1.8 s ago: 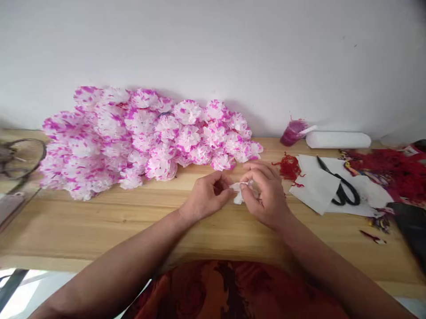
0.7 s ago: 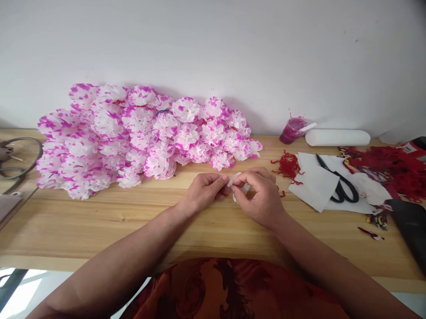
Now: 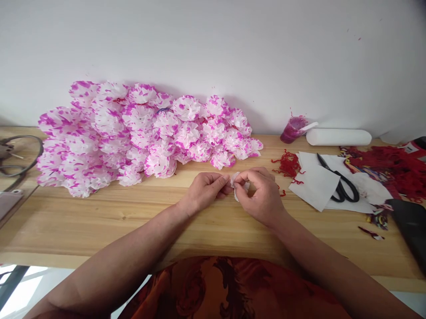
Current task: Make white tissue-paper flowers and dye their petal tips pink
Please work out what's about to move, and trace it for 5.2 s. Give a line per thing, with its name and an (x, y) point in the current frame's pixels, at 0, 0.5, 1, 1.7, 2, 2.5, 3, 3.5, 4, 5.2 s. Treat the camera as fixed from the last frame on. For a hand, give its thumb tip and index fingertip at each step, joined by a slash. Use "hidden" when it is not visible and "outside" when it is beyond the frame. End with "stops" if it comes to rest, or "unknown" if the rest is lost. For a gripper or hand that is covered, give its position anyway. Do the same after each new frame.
left hand: (235, 175)/(232, 189) (234, 179)/(233, 189) (235, 188)/(235, 188) (235, 187)/(236, 187) (235, 184)/(235, 188) (233, 184)/(231, 188) (236, 185)/(231, 188) (235, 179)/(226, 182) (235, 180)/(227, 182) (232, 176)/(224, 178)

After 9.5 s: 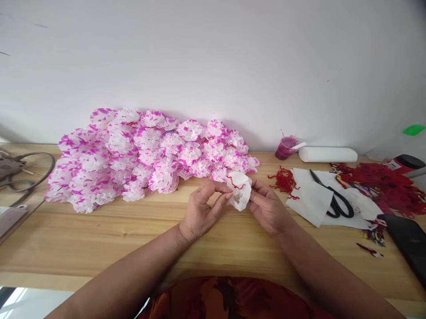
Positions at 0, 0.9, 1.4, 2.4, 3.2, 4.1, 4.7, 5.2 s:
white tissue-paper flower: (239, 191) (233, 195) (230, 195) (236, 197) (231, 197) (229, 198) (240, 215) (243, 213)
red yarn strand: (236, 185) (224, 184) (225, 186) hidden hidden (247, 202) (274, 203) (274, 203)
left hand: (230, 195)/(231, 193) (230, 189)/(225, 190) (229, 188)/(220, 185) (231, 196)/(229, 193) (230, 202)/(234, 204) (233, 204)/(232, 201) (236, 221)/(231, 222) (237, 226)/(238, 221)
right hand: (245, 188)/(243, 187) (239, 194)/(237, 192) (236, 196)/(236, 196) (240, 191)/(242, 194) (248, 185)/(246, 183) (246, 192)/(243, 198) (223, 230)/(222, 194) (221, 228)/(224, 200)

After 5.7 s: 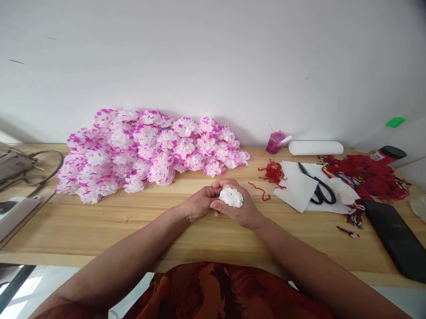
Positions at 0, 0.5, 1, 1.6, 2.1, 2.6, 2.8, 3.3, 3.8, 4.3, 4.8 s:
white tissue-paper flower: (231, 197) (247, 185) (239, 182) (235, 178) (225, 170) (226, 170) (228, 172) (228, 173) (226, 174) (227, 175) (229, 179)
left hand: (232, 208)/(228, 207) (243, 194)/(241, 180) (245, 192)/(242, 188) (236, 185)/(233, 190) (229, 176)/(226, 182) (229, 177)/(228, 181) (229, 178)/(228, 180) (226, 179)/(229, 179) (225, 180)/(228, 178) (225, 181)/(226, 183) (226, 183)/(229, 184)
right hand: (213, 203)/(215, 193) (232, 177)/(227, 177) (222, 186)/(231, 173) (228, 182)/(230, 179) (230, 184)/(230, 168) (229, 185)/(232, 178) (229, 185)/(231, 170) (227, 185)/(231, 175) (227, 186)/(230, 183) (234, 181)/(232, 182) (232, 184)/(229, 176)

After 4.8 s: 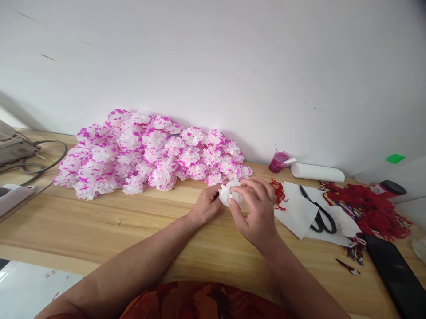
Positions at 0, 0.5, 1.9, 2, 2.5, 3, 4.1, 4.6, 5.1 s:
white tissue-paper flower: (230, 193) (232, 196) (232, 196) (230, 197) (231, 196) (229, 188) (224, 176) stops
white dye applicator stick: (289, 161) (289, 161) (289, 161) (289, 161) (289, 161) (289, 161) (297, 150) (299, 149) (256, 181)
left hand: (226, 197)/(230, 199) (226, 198)/(230, 200) (227, 198)/(229, 201) (227, 198)/(229, 201) (228, 197)/(231, 197) (223, 196)/(224, 198) (224, 184)/(221, 189) stops
right hand: (233, 199)/(231, 191) (242, 195)/(239, 184) (242, 196)/(241, 189) (241, 196)/(239, 194) (240, 197)/(236, 195) (289, 170)/(292, 167) (296, 148)/(296, 150) (299, 149)/(301, 149) (265, 183)/(267, 186)

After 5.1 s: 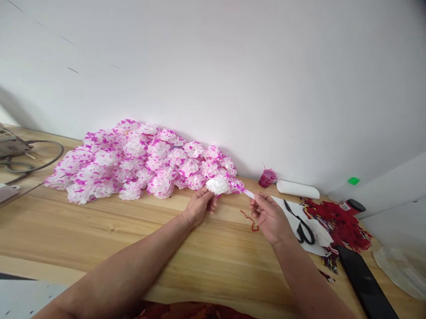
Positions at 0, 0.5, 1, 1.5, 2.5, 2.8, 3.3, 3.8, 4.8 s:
white tissue-paper flower: (218, 185) (216, 184) (217, 183) (219, 183) (220, 189) (220, 190) (219, 193) (219, 191) (223, 195)
white dye applicator stick: (248, 192) (243, 195) (232, 197) (230, 198) (237, 194) (243, 188) (243, 191) (245, 193) (285, 173)
left hand: (217, 192)/(214, 198) (217, 190)/(213, 197) (217, 188)/(214, 195) (217, 189)/(212, 193) (219, 193)/(216, 195) (219, 194)/(217, 196) (218, 202)/(217, 199) (220, 202)/(215, 204) (222, 205)/(217, 205)
right hand: (255, 194)/(256, 197) (247, 200)/(248, 201) (237, 201)/(239, 202) (236, 202)/(239, 201) (241, 195)/(244, 194) (246, 191)/(247, 190) (248, 191)/(247, 194) (251, 196)/(251, 194) (290, 172)/(289, 173)

